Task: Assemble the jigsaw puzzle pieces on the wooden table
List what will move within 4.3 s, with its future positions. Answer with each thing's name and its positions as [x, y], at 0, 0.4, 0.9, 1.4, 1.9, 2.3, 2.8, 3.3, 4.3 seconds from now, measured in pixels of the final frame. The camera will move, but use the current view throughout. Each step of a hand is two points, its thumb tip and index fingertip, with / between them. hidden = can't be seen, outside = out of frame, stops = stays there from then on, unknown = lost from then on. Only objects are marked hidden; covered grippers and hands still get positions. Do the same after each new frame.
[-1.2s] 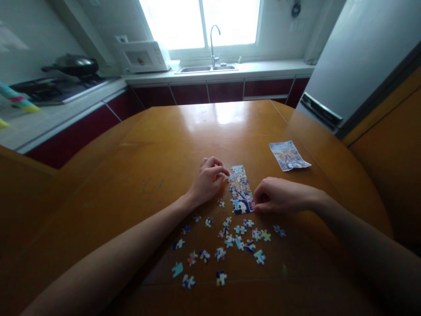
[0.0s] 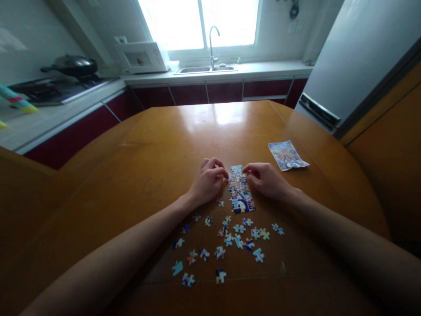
light blue jigsaw piece: [228, 240] [228, 240] [228, 240] [228, 240] [228, 240] [228, 240] [228, 240] [232, 219] [238, 181]
left hand: [219, 176]/[228, 180] [219, 178]/[233, 181] [219, 179]/[233, 180] [220, 170]/[229, 170] [218, 170]/[227, 169] [218, 170]/[227, 169] [217, 170]/[226, 168] [218, 170]/[226, 169] [236, 188]/[239, 179]
right hand: [249, 175]/[243, 176] [248, 179]/[239, 182] [250, 176]/[243, 179] [252, 175]/[245, 177] [253, 174]/[246, 176] [241, 195]/[235, 195] [231, 240]/[229, 246] [230, 240]/[230, 245] [239, 184]/[238, 176]

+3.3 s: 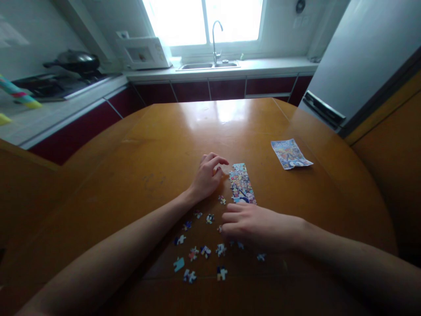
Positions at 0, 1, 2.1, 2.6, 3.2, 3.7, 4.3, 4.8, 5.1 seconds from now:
light blue jigsaw piece: [234, 217] [241, 179] [220, 173] [220, 172] [222, 173] hidden hidden hidden hidden
blue patterned jigsaw piece: [280, 228] [280, 228] [268, 209] [229, 171] [232, 172] [231, 169] [231, 170] [232, 170] hidden
left hand: [219, 168]/[228, 167] [238, 186]/[241, 178] [225, 172]/[217, 171] [223, 173]/[225, 170] [228, 174]/[230, 172] stops
right hand: [231, 238]/[231, 243] [241, 182]/[241, 174] [271, 210]/[271, 213] [233, 169]/[230, 170] [233, 169]/[232, 171] [235, 169]/[233, 171] [241, 170]/[233, 174] [241, 169]/[233, 174] [244, 166]/[235, 170]

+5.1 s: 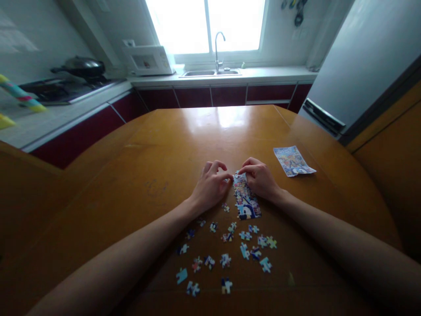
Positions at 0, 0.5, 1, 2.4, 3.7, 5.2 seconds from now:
left hand: [229, 181]/[234, 181] [223, 182]/[236, 179] [223, 183]/[238, 179] [232, 178]/[236, 174] [230, 171]/[233, 169] [228, 177]/[234, 180]
right hand: [248, 173]/[238, 177] [249, 171]/[240, 175] [249, 171]/[241, 174] [246, 173]/[241, 179] [243, 170]/[238, 170] [238, 173]/[236, 173]

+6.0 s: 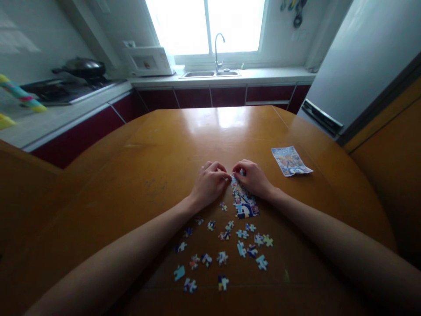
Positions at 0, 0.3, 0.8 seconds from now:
right hand: [236, 173]/[234, 174] [236, 172]/[234, 173] [247, 171]/[239, 176]

